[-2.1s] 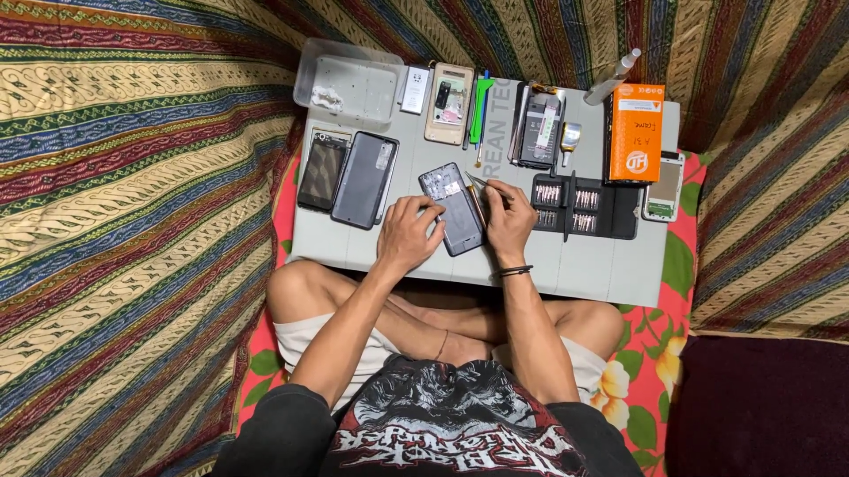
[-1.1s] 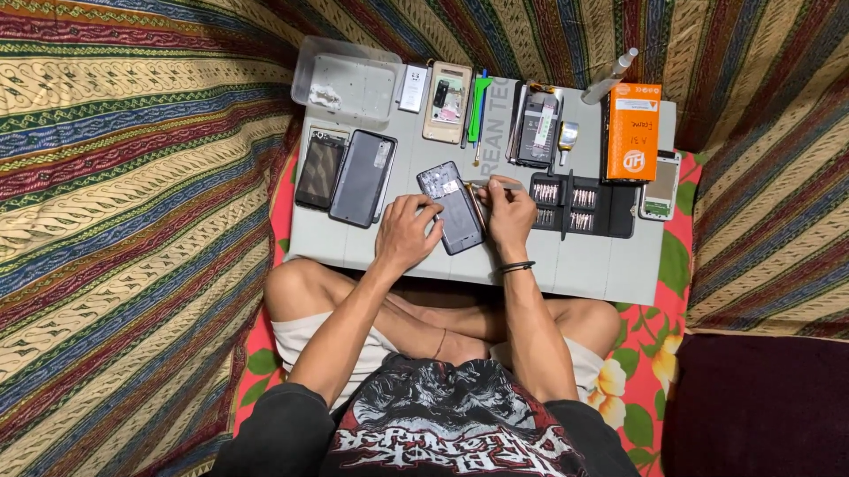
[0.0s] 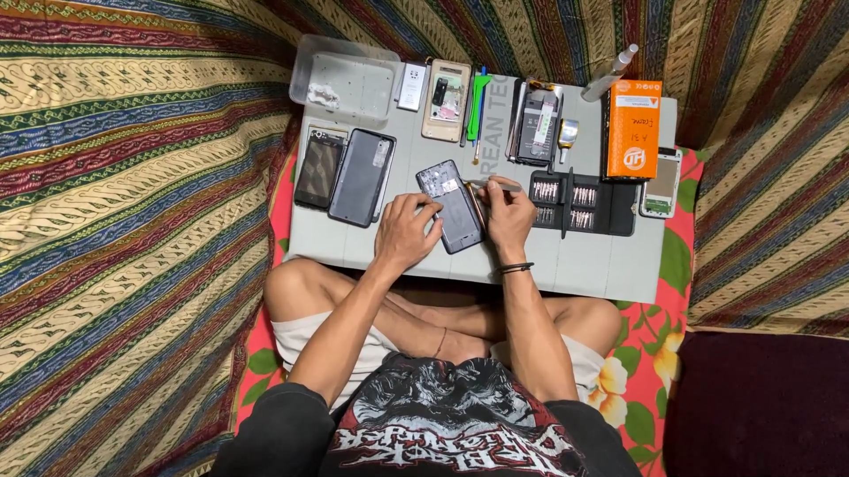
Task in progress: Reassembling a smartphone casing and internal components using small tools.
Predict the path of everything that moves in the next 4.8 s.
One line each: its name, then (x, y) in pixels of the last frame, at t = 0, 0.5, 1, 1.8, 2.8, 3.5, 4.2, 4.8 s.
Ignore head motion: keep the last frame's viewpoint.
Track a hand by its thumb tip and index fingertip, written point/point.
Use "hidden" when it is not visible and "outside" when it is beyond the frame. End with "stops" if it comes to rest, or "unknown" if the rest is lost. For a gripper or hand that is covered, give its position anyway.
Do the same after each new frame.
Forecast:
metal tweezers: (487, 184) (484, 152) (479, 139) (473, 132) (480, 131) (476, 137) (486, 179) (477, 185)
right hand: (492, 182)/(490, 177) (489, 156)/(488, 150) (478, 136)/(473, 131) (474, 129)/(469, 124) (483, 128)/(482, 123) (475, 138)/(472, 132) (482, 176)/(480, 172) (476, 182)/(474, 175)

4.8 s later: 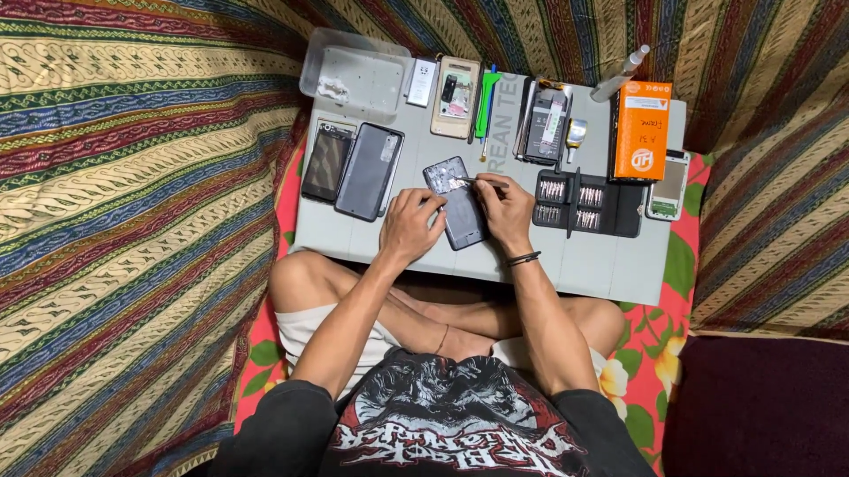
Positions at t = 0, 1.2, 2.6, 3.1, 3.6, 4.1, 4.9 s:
left hand: (443, 212)/(444, 202) (443, 212)/(444, 202) (443, 211)/(441, 195) (432, 205)/(426, 183) stops
right hand: (482, 179)/(480, 172) (489, 174)/(488, 168) (487, 182)/(487, 176) (467, 187)/(467, 183) stops

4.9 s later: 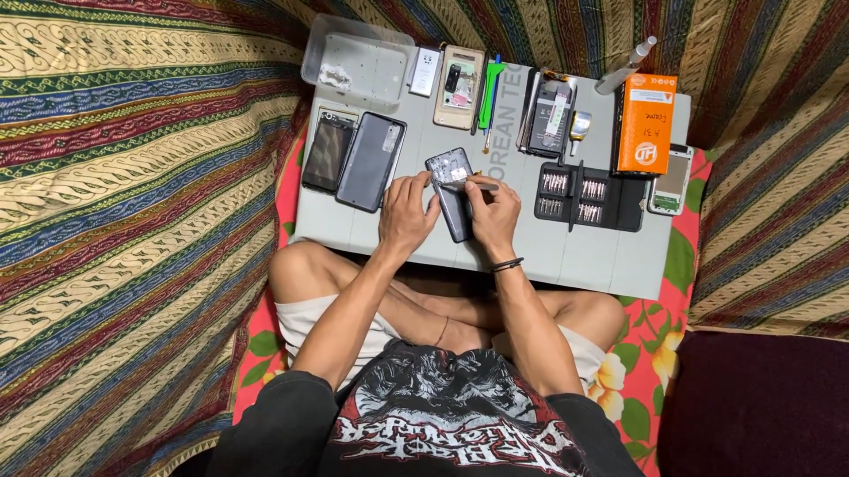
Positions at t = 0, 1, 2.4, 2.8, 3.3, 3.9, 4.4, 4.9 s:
metal tweezers: (479, 184) (521, 175) hidden hidden hidden hidden hidden hidden
gold precision screwdriver: hidden (485, 196) (488, 157) (496, 154) (495, 154) (487, 155) (474, 159) (471, 158)
right hand: (468, 183)/(468, 179) (521, 174)/(519, 168) (487, 171)/(494, 138) (509, 148)/(526, 137) (509, 148)/(524, 138) (496, 148)/(507, 138) (471, 157)/(476, 142) (463, 156)/(477, 141)

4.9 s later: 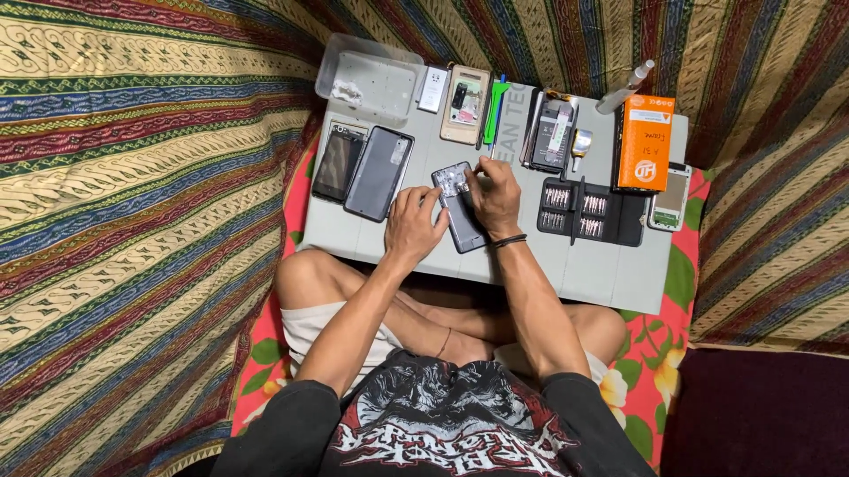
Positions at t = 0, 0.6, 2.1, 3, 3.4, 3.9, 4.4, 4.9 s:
right hand: (469, 170)/(482, 156) (470, 174)/(481, 162) (478, 171)/(486, 158) (481, 171)/(496, 161) (488, 168)/(512, 157) (470, 178)/(495, 166) (465, 179)/(487, 165) (463, 178)/(484, 164)

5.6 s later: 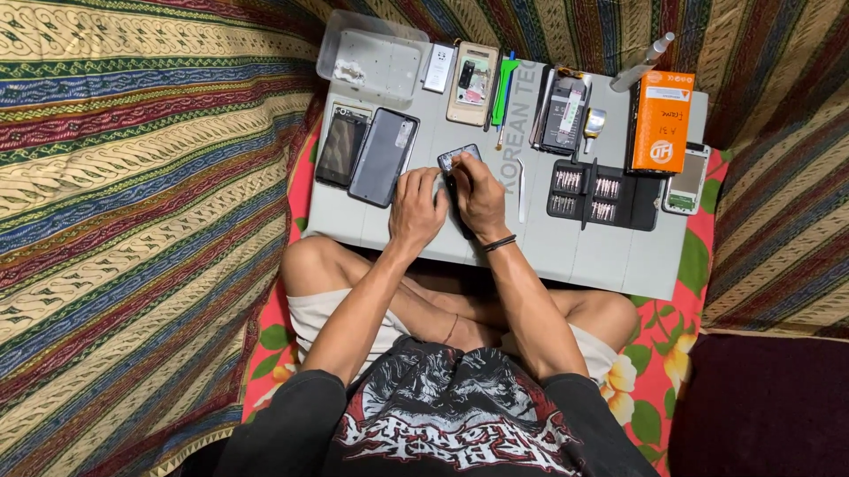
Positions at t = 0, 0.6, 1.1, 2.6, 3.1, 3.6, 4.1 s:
gold precision screwdriver: (456, 164) (445, 170) (446, 171) (444, 172) stops
right hand: (455, 170)/(460, 152) (445, 170)/(447, 155) (452, 170)/(454, 156) (447, 173)/(447, 160) (445, 173)/(442, 160) stops

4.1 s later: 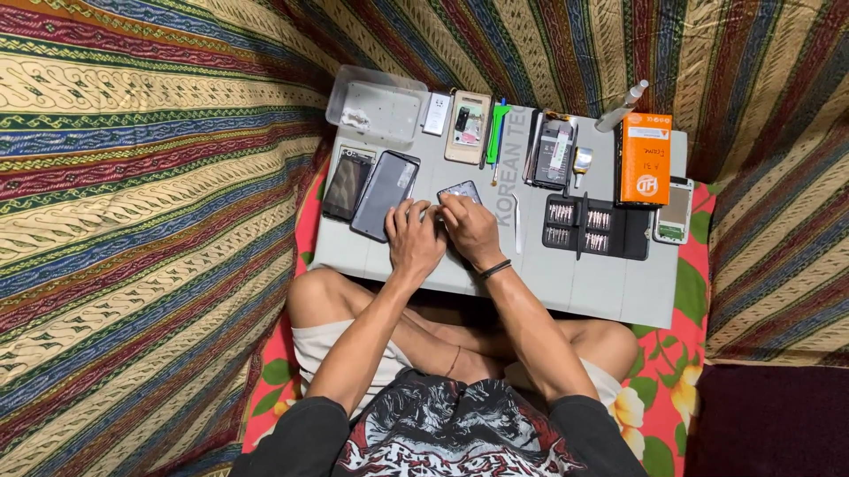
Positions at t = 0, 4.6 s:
gold precision screwdriver: (440, 208) (529, 204)
right hand: (442, 207)/(441, 193) (518, 208)/(528, 214)

